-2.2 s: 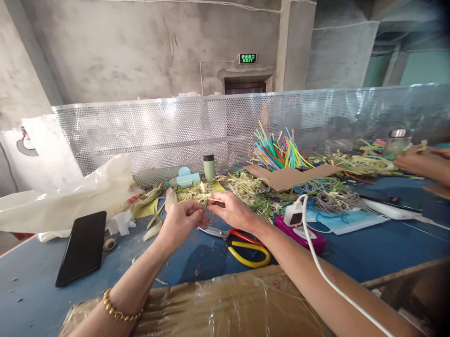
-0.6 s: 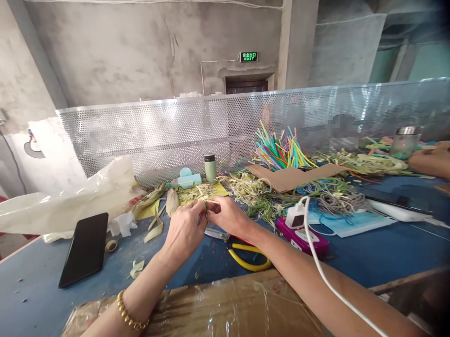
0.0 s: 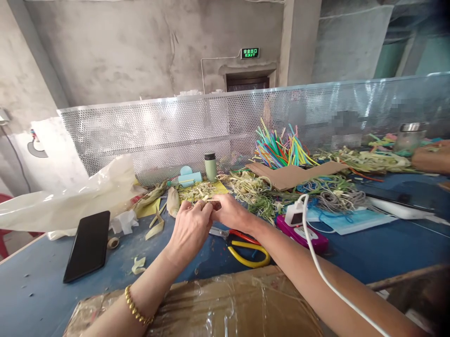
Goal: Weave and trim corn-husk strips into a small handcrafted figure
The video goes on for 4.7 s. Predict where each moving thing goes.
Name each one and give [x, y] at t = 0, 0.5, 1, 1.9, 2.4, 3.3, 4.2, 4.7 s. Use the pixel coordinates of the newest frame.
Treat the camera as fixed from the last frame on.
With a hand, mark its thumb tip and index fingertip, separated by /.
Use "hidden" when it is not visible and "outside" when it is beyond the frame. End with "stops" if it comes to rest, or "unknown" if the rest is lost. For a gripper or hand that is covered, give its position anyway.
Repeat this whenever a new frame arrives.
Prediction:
small woven corn-husk figure: [210, 203] [204, 206] [203, 206] [204, 200] [199, 199] [202, 203] [198, 201] [203, 195]
left hand: [204, 216]/[210, 215] [200, 216]/[206, 221] [198, 218]/[204, 222] [203, 211]/[206, 217] [193, 207]/[198, 207] [202, 210]/[203, 217] [199, 211]/[200, 217] [200, 207]/[203, 204]
right hand: [210, 215]/[217, 212] [211, 213]/[214, 212] [209, 216]/[214, 218] [208, 211]/[214, 213] [203, 206]/[211, 210] [205, 208]/[208, 213] [203, 205]/[208, 214] [203, 205]/[207, 209]

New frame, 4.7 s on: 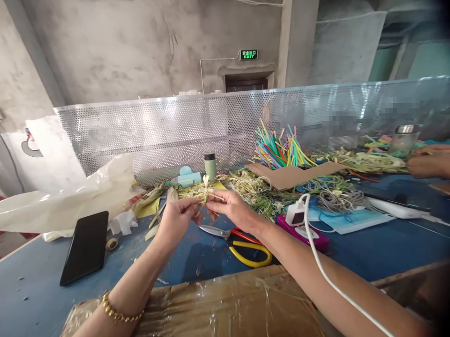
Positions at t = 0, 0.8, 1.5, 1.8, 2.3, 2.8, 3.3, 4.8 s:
small woven corn-husk figure: [205, 194] [192, 198] [193, 201] [194, 200] [192, 193] [192, 195] [179, 188] [197, 202]
left hand: [201, 206]/[204, 203] [201, 203]/[196, 215] [200, 205]/[195, 212] [201, 207]/[196, 214] [201, 198]/[197, 206] [200, 197]/[196, 205] [191, 192]/[189, 204] [202, 200]/[196, 211]
right hand: [204, 204]/[209, 208] [206, 212]/[210, 216] [214, 211]/[211, 213] [216, 211]/[213, 214] [217, 200]/[218, 204] [201, 210]/[205, 217] [205, 227]/[204, 233] [232, 221]/[232, 217]

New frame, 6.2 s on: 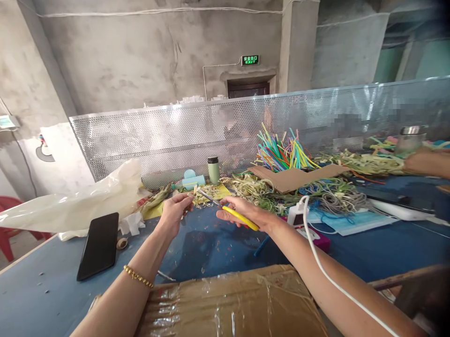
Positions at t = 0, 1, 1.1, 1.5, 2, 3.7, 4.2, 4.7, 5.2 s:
small woven corn-husk figure: [193, 197] [199, 201] [199, 201] [196, 204] [187, 194] [182, 195] [200, 205] [209, 207] [209, 206]
scissors with red and yellow handles: [227, 210] [228, 213] [229, 212] [231, 208] [226, 234] [222, 217] [243, 213] [236, 223] [236, 223]
left hand: [196, 197]/[194, 200] [201, 202]/[199, 204] [200, 202]/[199, 204] [198, 200]/[196, 203] [191, 194]/[188, 193] [187, 194]/[182, 194] [203, 201]/[198, 202] [212, 206]/[208, 205] [213, 205]/[209, 205]
right hand: [217, 210]/[220, 209] [219, 205]/[218, 210] [218, 207]/[218, 211] [218, 207]/[224, 209] [220, 238]/[233, 244] [207, 215]/[213, 217] [237, 213]/[238, 214] unknown

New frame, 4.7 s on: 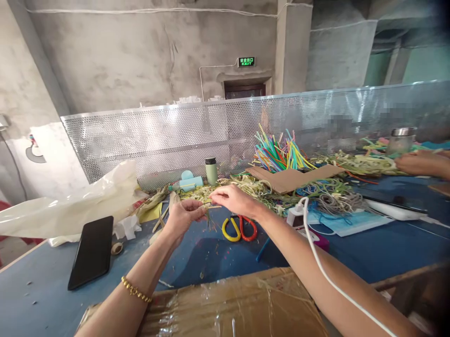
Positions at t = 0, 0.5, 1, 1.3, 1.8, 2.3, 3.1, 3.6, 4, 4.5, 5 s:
small woven corn-husk figure: [207, 209] [207, 208] [207, 208] [207, 208] [209, 205] [209, 209] [199, 208] [198, 214] [196, 210] [190, 203] [195, 201]
scissors with red and yellow handles: [238, 223] [238, 223] [238, 223] [238, 223] [238, 223] [238, 223] [238, 223] [240, 229] [239, 200] [228, 209] [226, 211]
left hand: [210, 208]/[206, 207] [211, 207]/[207, 207] [210, 205]/[207, 206] [212, 207]/[206, 206] [203, 204]/[205, 202] [210, 203]/[210, 206] [202, 204]/[200, 211] [200, 202]/[197, 208] [199, 202]/[195, 206] [193, 197]/[190, 201] [198, 197]/[195, 202]

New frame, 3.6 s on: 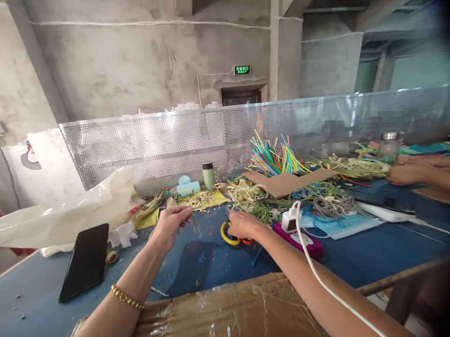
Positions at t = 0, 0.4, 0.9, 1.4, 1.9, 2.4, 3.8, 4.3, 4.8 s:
small woven corn-husk figure: [193, 219] [192, 215] [186, 208] [191, 206] [192, 206] [191, 205] [190, 208] [186, 207] [186, 204]
scissors with red and yellow handles: [234, 233] [232, 204] [221, 213] [219, 215] [220, 216] [221, 216] [229, 212] [225, 208] [220, 216]
left hand: [195, 207]/[193, 213] [194, 207]/[190, 211] [189, 202]/[185, 206] [194, 202]/[191, 206] [195, 203]/[192, 207] [195, 203]/[191, 207] [193, 205]/[189, 208] [188, 205]/[186, 204] unknown
right hand: [232, 230]/[232, 227] [226, 201]/[232, 204] [210, 215]/[217, 216] [206, 219]/[213, 218] [206, 220]/[212, 218] [207, 220]/[214, 219] [213, 213]/[226, 218] [208, 208]/[218, 211] [203, 218]/[212, 219]

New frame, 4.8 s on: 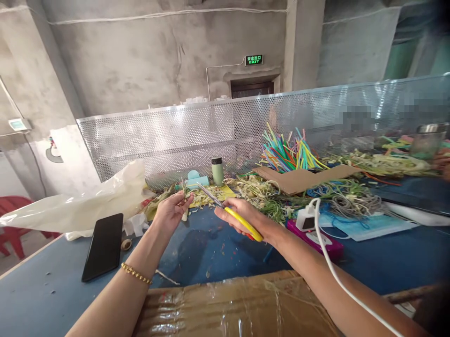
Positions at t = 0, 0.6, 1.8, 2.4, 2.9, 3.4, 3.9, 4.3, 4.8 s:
small woven corn-husk figure: [196, 199] [196, 195] [203, 199] [196, 200] [195, 196] [186, 195] [188, 197] stops
scissors with red and yellow handles: [231, 213] [228, 214] [230, 217] [237, 219] [224, 241] stops
right hand: [213, 214]/[223, 215] [212, 216]/[221, 217] [211, 211]/[225, 218] [231, 217]/[235, 212] [225, 243]/[220, 236] [203, 211]/[202, 213] [195, 214]/[193, 215] [237, 202]/[233, 204] [225, 209]/[222, 212]

